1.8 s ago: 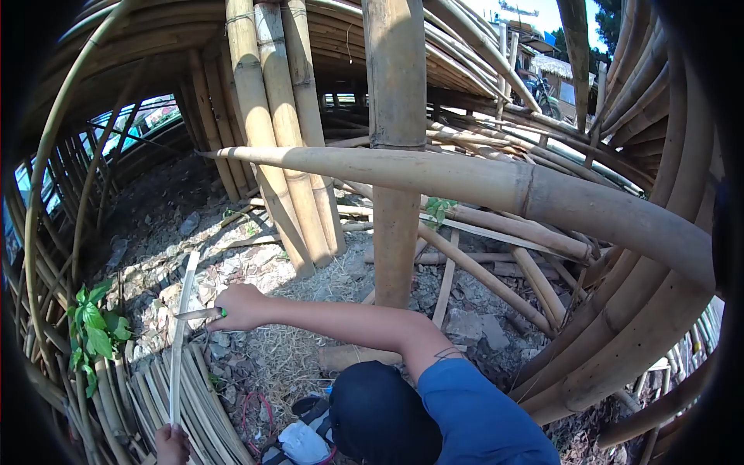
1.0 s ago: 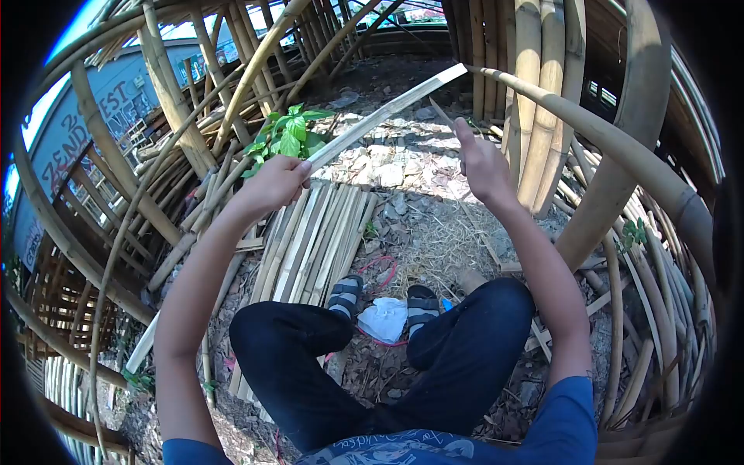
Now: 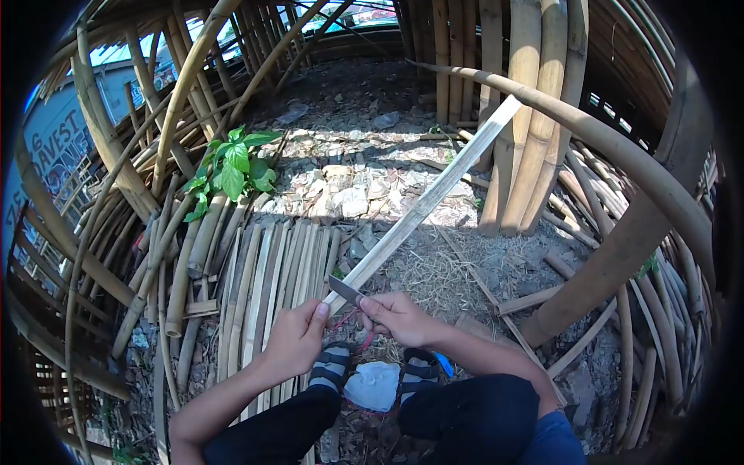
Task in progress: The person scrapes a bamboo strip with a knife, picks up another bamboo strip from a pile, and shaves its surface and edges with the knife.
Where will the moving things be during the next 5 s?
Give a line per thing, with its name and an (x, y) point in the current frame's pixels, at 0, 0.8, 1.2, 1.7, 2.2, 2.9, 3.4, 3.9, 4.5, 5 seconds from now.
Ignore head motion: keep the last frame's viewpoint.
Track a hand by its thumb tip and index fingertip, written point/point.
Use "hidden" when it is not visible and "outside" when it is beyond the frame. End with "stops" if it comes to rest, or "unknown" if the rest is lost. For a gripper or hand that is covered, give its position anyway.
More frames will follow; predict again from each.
knife with green handle: (357, 299) (355, 301) (338, 328) (340, 333) (344, 323) (406, 273) (369, 311) (395, 293) (408, 277) (410, 279)
long pale bamboo strip: (413, 219) (382, 237) (386, 247) (390, 250) (387, 249) (391, 268) (403, 261) (397, 263) (398, 264) (407, 260)
left hand: (326, 304)/(324, 325) (312, 319)/(318, 348) (319, 323)/(323, 350) (325, 338)/(324, 350) (323, 324)/(322, 351) (324, 331)/(322, 358) (332, 326)/(335, 354) stops
right hand: (364, 299)/(369, 328) (361, 299)/(369, 329) (343, 327)/(362, 353) (346, 330)/(366, 357) (351, 323)/(370, 349) (414, 271)/(416, 303) (375, 312)/(386, 340) (400, 290)/(403, 320) (415, 275)/(420, 303) (417, 274)/(422, 302)

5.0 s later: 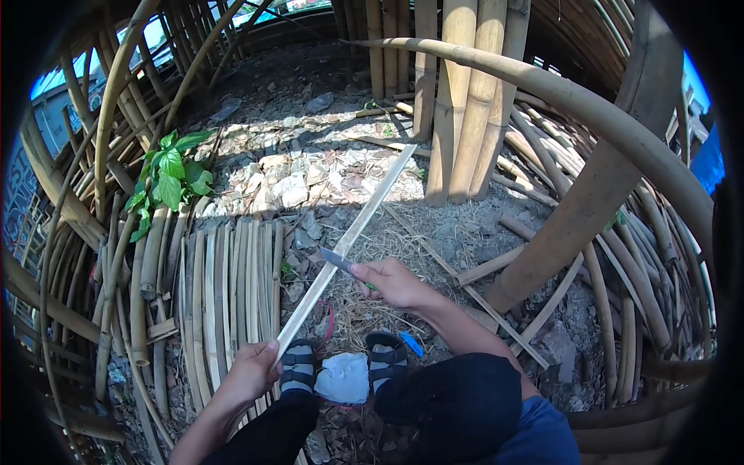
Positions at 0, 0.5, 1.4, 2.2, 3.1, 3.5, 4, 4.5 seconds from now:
knife with green handle: (350, 269) (355, 265) (410, 212) (340, 269) (401, 222) (326, 281) (299, 325) (301, 314)
long pale bamboo strip: (343, 248) (335, 253) (329, 253) (330, 255) (291, 243) (316, 254) (331, 253) (319, 257)
left hand: (275, 337)/(283, 366) (271, 339)/(279, 368) (264, 343)/(271, 371) (268, 341)/(277, 370) (240, 336)/(249, 363) (258, 341)/(269, 373) (275, 337)/(288, 362) (273, 333)/(280, 361)
right hand: (356, 262)/(368, 291) (360, 266)/(372, 299) (411, 212)/(412, 240) (340, 275)/(357, 290) (404, 228)/(409, 254) (332, 285)/(338, 307) (303, 328)/(327, 351) (304, 315)/(325, 339)

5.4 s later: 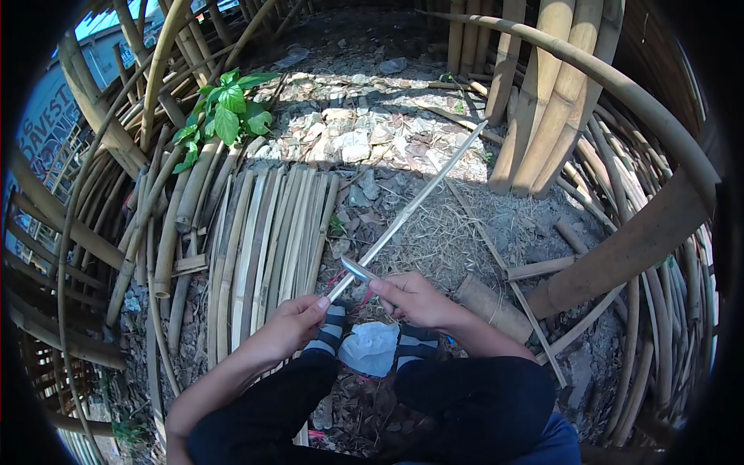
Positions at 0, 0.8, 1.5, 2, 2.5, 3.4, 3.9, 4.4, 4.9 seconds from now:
knife with green handle: (369, 277) (440, 220) (438, 226) (424, 231) (353, 280) (342, 300) (379, 251) (389, 245) (367, 278)
long pale bamboo strip: (401, 219) (400, 220) (392, 256) (375, 235) (385, 220) (389, 230) (380, 231) (385, 229) (388, 226)
left hand: (327, 299)/(322, 323) (325, 301)/(320, 322) (305, 268)/(329, 301) (328, 297)/(332, 310) (328, 296)/(329, 309) (327, 301)/(331, 318) (322, 301)/(322, 323) stops
right hand: (378, 274)/(392, 303) (441, 224)/(432, 247) (410, 231)/(413, 244) (424, 233)/(409, 258) (358, 281)/(371, 311) (349, 304)/(369, 328) (385, 251)/(396, 286) (392, 249)/(403, 283) (379, 279)/(384, 303)

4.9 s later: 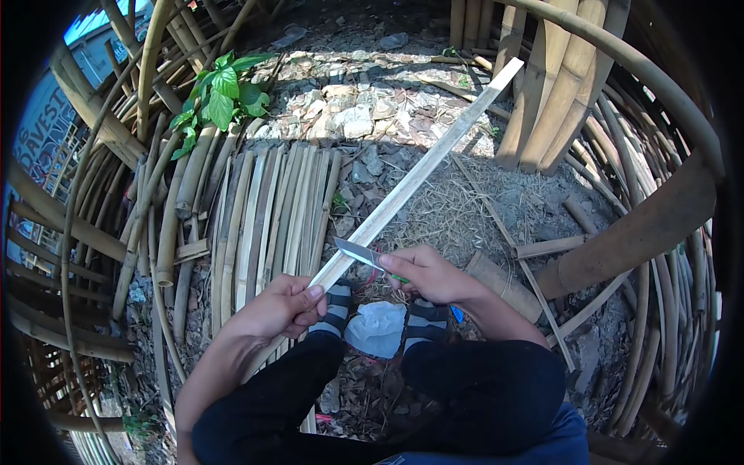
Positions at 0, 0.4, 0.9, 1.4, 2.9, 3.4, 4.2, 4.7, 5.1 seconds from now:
knife with green handle: (371, 258) (395, 230) (382, 249) (401, 233) (455, 187) (450, 194) (437, 201) (450, 191) (436, 211)
left hand: (322, 286)/(321, 312) (316, 286)/(316, 311) (321, 291)/(320, 315) (318, 293)/(318, 316) (313, 302)/(315, 324) stops
right hand: (384, 259)/(390, 285) (404, 229)/(407, 260) (394, 250)/(405, 277) (409, 230)/(416, 259) (462, 183)/(468, 212) (457, 191)/(460, 221) (443, 199)/(449, 228) (456, 190)/(459, 219) (441, 207)/(445, 236)

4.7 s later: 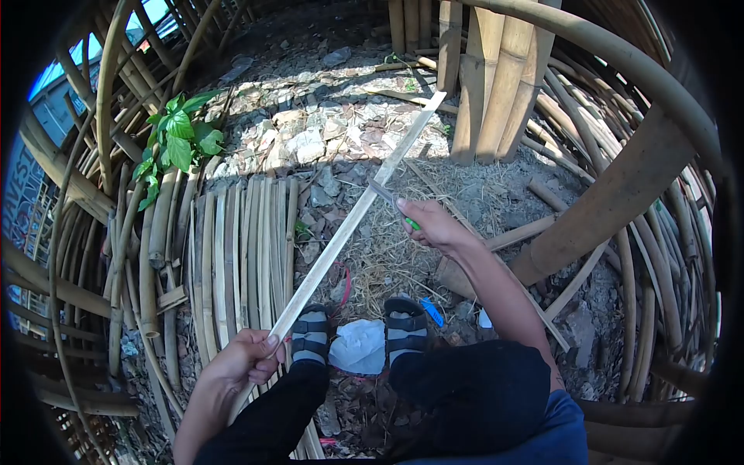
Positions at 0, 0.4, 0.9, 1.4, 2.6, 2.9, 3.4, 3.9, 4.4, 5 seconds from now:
knife with green handle: (395, 203) (383, 227) (407, 195) (325, 302) (298, 319) (318, 276) (299, 316) (315, 301) (306, 311) (326, 284)
long pale bamboo strip: (341, 235) (342, 238) (341, 247) (318, 246) (323, 241) (312, 238) (325, 240) (322, 242) (330, 242) (323, 242)
left hand: (278, 332)/(280, 357) (278, 334)/(280, 359) (280, 335)/(286, 356) (290, 324)/(286, 322) (283, 344)/(275, 320) (275, 344)/(267, 320) (288, 334)/(290, 325) (285, 334)/(292, 332) stops
right hand: (401, 202)/(410, 229) (387, 222)/(397, 250) (408, 193)/(411, 223) (330, 310)/(341, 325) (306, 320)/(331, 335) (321, 285)/(341, 307) (306, 318)/(335, 335) (320, 301)/(343, 317) (314, 313)/(344, 333) (333, 284)/(359, 305)

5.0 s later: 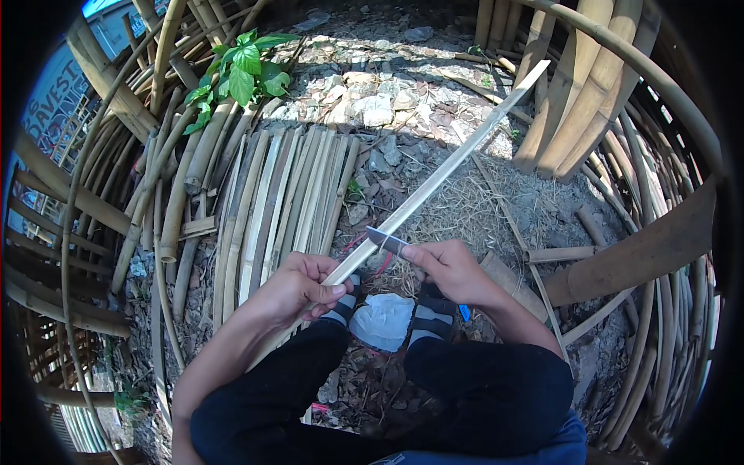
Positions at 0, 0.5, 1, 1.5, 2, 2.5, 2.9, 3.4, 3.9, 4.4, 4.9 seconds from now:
knife with green handle: (399, 246) (391, 252) (404, 244) (389, 255) (397, 251) (459, 197) (478, 184) (489, 172) (485, 188) (482, 190) (522, 172)
long pale bamboo strip: (413, 202) (424, 201) (421, 201) (424, 200) (420, 198) (416, 196) (429, 191) stops
left hand: (348, 291)/(350, 289) (348, 300)/(348, 294) (345, 292)/(342, 294) (348, 273)/(339, 295) unknown
right hand: (409, 248)/(424, 276) (398, 259)/(416, 286) (418, 240)/(431, 277) (402, 255)/(416, 287) (408, 255)/(422, 282) (464, 199)/(471, 238) (485, 183)/(490, 222) (490, 174)/(494, 212) (491, 184)/(501, 223) (493, 181)/(499, 220) (528, 168)/(527, 203)

